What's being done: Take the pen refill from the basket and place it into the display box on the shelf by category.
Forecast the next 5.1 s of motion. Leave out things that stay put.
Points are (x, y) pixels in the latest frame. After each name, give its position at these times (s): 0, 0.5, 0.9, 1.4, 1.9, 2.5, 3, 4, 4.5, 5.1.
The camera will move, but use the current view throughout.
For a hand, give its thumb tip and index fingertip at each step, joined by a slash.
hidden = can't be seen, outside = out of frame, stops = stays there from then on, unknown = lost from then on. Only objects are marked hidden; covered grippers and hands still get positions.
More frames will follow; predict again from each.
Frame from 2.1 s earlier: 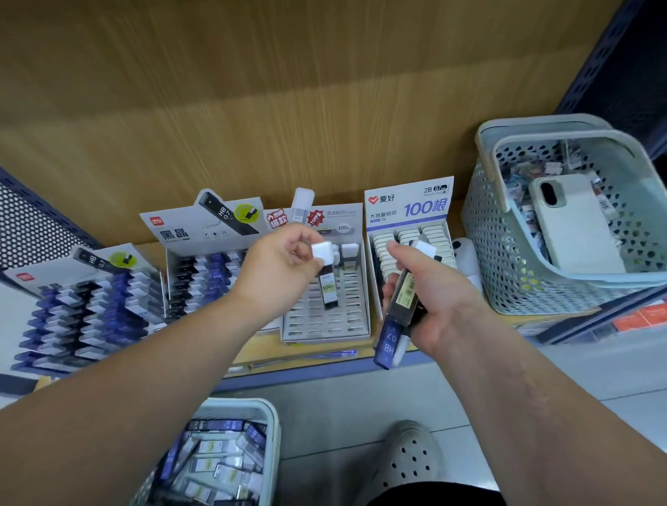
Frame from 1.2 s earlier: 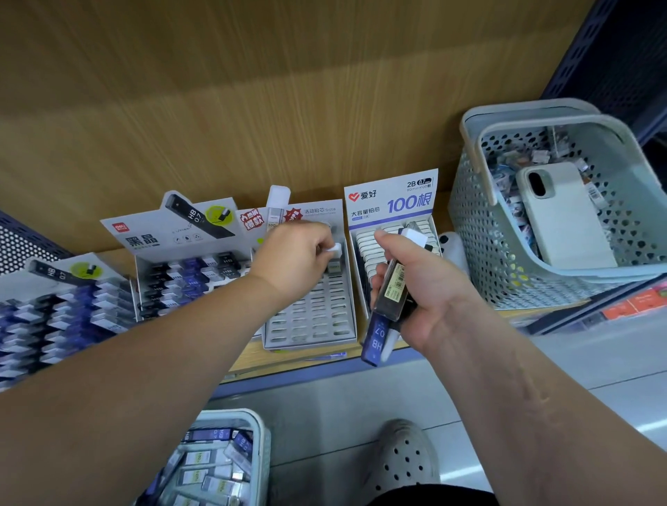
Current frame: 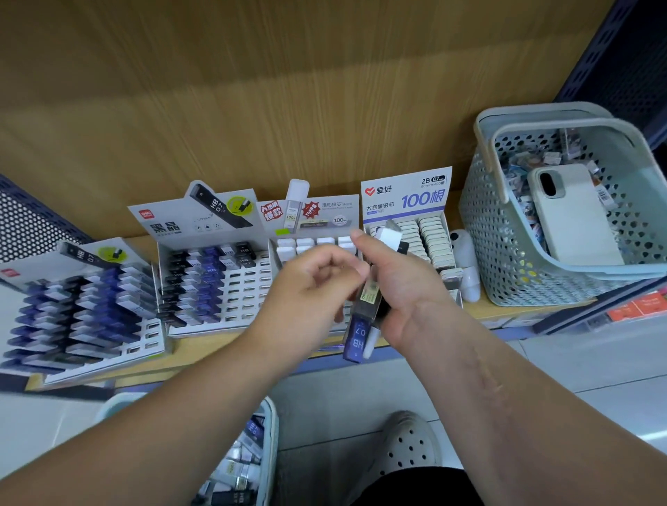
bunch of pencil lead refill cases: (368, 297) (353, 293) (355, 286) (346, 293) (342, 311) (366, 298) (373, 295) (361, 289) (358, 295) (352, 292)
clear refill case with white cap: (373, 282) (335, 263) (319, 251) (309, 264) (302, 314) (275, 271) (278, 259) stops
clear refill case with white cap: hidden (350, 279) (350, 262) (338, 268) (328, 293) (363, 274) (369, 269) (360, 262) (348, 261) (320, 263)
blue HB refill case: (357, 333) (352, 329) (355, 321) (349, 330) (353, 355) (369, 329) (373, 324) (357, 324) (355, 327) (344, 318)
left hand: (365, 269)/(365, 274) (330, 286)/(335, 280) (317, 276)/(325, 269) (303, 292)/(297, 290) (297, 264)/(302, 248) (272, 264)/(271, 269) (278, 258)/(277, 260) (318, 254)/(320, 272) (335, 280)/(328, 284) (302, 269)/(299, 271)
right hand: (341, 235)/(344, 250) (320, 222)/(328, 259) (324, 223)/(316, 255) (302, 249)/(316, 250) (296, 293)/(291, 282) (332, 264)/(345, 263) (342, 260)/(354, 261) (331, 238)/(340, 250) (329, 233)/(329, 253) (332, 227)/(335, 258)

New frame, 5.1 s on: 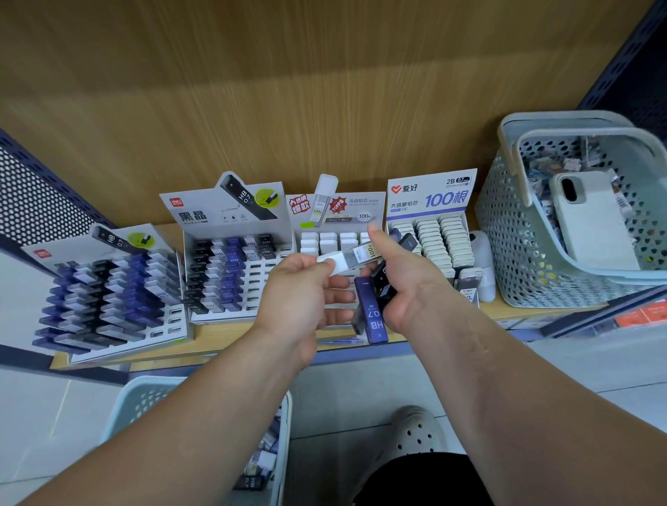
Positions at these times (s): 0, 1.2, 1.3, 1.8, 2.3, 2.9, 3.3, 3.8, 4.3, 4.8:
bunch of pencil lead refill cases: (379, 286) (379, 280) (380, 280) (377, 277) (369, 268) (343, 272) (351, 275) (368, 275) (373, 280) (351, 276)
clear refill case with white cap: (350, 257) (326, 247) (324, 255) stops
blue HB refill case: (371, 310) (375, 296) (375, 296) (371, 292) (351, 284) (232, 254) (253, 236) (270, 235) (277, 236) (282, 241)
blue HB refill case: hidden hidden hidden hidden hidden hidden hidden (385, 227) (389, 230) (358, 235)
left hand: (332, 262)/(329, 263) (325, 244)/(322, 244) (325, 250)/(321, 252) (323, 251)/(334, 239) (348, 303)/(336, 286) (224, 280)/(226, 283) (239, 234)/(249, 229) (268, 227)/(268, 221) (270, 230)/(273, 232) (272, 248)/(283, 234)
right hand: (362, 222)/(364, 252) (368, 222)/(373, 244) (369, 221)/(376, 243) (368, 220)/(372, 243) (354, 235)/(360, 240) (332, 241)/(333, 237) (340, 244)/(343, 243) (358, 244)/(361, 245) (359, 247)/(362, 247) (329, 226)/(336, 234)

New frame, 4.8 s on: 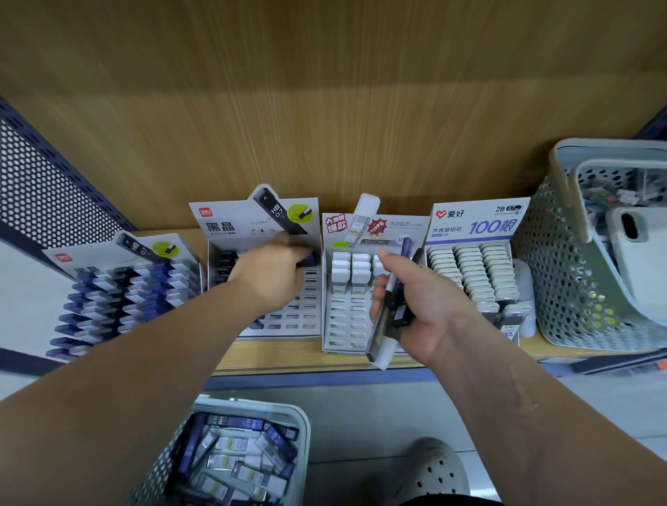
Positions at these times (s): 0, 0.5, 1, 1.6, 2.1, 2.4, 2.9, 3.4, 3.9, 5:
bunch of pencil lead refill cases: (392, 308) (367, 334) (366, 355) (364, 342) (388, 344) (390, 335) (392, 332) (383, 312) (383, 339) (394, 332)
black HB refill case: hidden hidden (327, 307) (308, 333) (283, 286) (287, 271) (292, 275) (293, 275) (293, 275) hidden
black HB refill case: hidden hidden hidden (374, 326) (399, 328) (401, 322) (405, 318) (380, 325) (376, 302) (288, 280)
blue HB refill case: (401, 263) (352, 286) (346, 304) (347, 292) (378, 295) (381, 286) (386, 282) (394, 284) hidden (396, 289)
left hand: (300, 265)/(312, 251) (319, 263)/(338, 274) (325, 288)/(321, 302) (313, 330)/(307, 307) (276, 274)/(271, 271) (282, 269)/(281, 264) (288, 272)/(289, 270) (404, 350)/(397, 317) (365, 312)/(372, 312) (283, 274)/(278, 275)
right hand: (371, 252)/(377, 260) (304, 301)/(336, 301) (295, 333)/(323, 316) (313, 300)/(320, 303) (345, 297)/(353, 302) (350, 289)/(357, 295) (355, 275)/(358, 290) (395, 243)/(377, 277) (391, 261)/(379, 288) (384, 269)/(374, 291)

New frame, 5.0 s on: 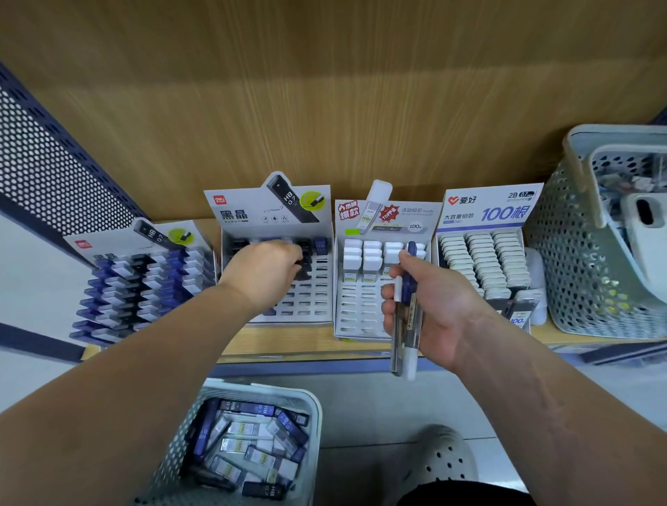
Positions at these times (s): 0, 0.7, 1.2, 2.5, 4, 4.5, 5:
bunch of pencil lead refill cases: (406, 315) (401, 315) (390, 342) (417, 355) (417, 341) (418, 340) (419, 325)
blue HB refill case: (409, 273) (401, 271) (361, 295) (312, 275) (320, 272) (320, 255) (319, 252)
clear refill case with white cap: (397, 326) (394, 326) (384, 351) (415, 352) (415, 339) (416, 338) (415, 323)
clear refill case with white cap: (413, 336) (407, 336) (400, 356) hidden hidden hidden hidden
left hand: (295, 261)/(290, 263) (277, 276)/(295, 268) (355, 243)/(363, 248) (312, 263)/(325, 246) (325, 285)/(312, 275) (313, 242)/(305, 252) (318, 236)/(308, 244)
right hand: (397, 254)/(387, 275) (391, 250)/(368, 271) (339, 268)/(330, 302) (373, 280)/(361, 297) (374, 269)/(365, 284) (379, 264)/(368, 284) (400, 256)/(383, 270)

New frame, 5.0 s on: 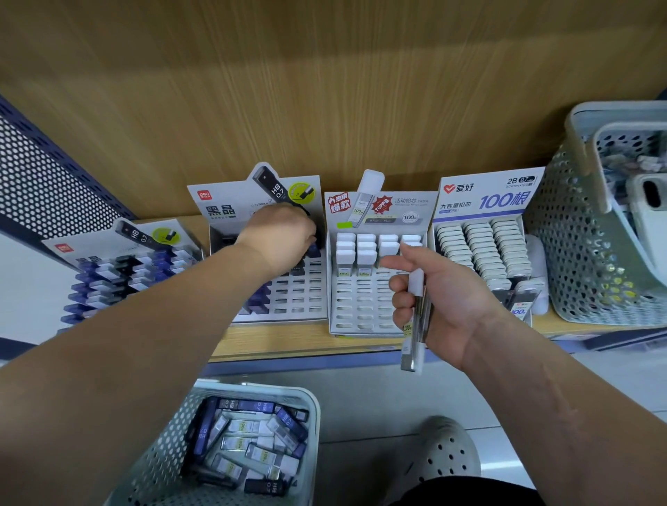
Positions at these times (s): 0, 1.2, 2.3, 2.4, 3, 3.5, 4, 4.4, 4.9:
clear refill case with white cap: (412, 319) (353, 311) (396, 252) (395, 252) (393, 261) stops
clear refill case with white cap: hidden (428, 338) (484, 293) (487, 294) (482, 291) (481, 277) (458, 245) (442, 246) (416, 253)
left hand: (309, 231)/(300, 239) (366, 314)/(367, 271) (401, 247)/(399, 246) (397, 247)/(396, 245) (389, 254)/(389, 258) (424, 263)/(415, 269) (431, 243)/(434, 253) (421, 225)/(426, 228) (417, 249)/(412, 250)
right hand: (394, 250)/(377, 265) (402, 277)/(376, 264) (521, 243)/(499, 230) (515, 240)/(504, 236) (514, 241)/(492, 229) (500, 220)/(494, 216) (491, 215)/(479, 214) (473, 252)/(456, 260) (468, 288)/(499, 257)

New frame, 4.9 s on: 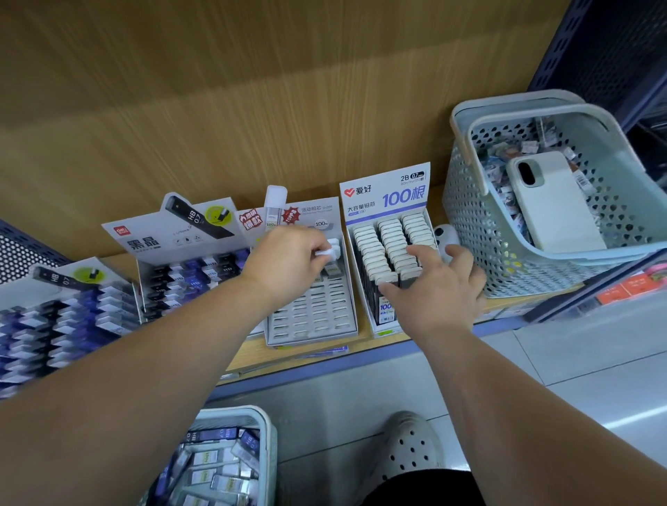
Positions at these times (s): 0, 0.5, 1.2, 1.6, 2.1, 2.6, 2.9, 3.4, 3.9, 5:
pale green basket of refill cases: (211, 462) (211, 462) (211, 462) (171, 495) (201, 479) (203, 485) (209, 484) (209, 481) (213, 480) (214, 495)
left hand: (330, 252)/(327, 253) (331, 245)/(328, 252) (309, 297)/(302, 259) (116, 431)/(100, 449) (71, 490)/(83, 494) (73, 491)/(82, 494) (75, 491)/(86, 491) (73, 488)/(86, 490) (74, 490)/(91, 488) (77, 486)/(95, 490)
right hand: (384, 281)/(409, 248) (389, 278)/(409, 245) (373, 268)/(399, 229) (213, 374)/(216, 334) (188, 491)/(212, 445) (208, 472)/(249, 437) (202, 494)/(247, 425) outside/(247, 425) outside/(245, 435) outside/(244, 478)

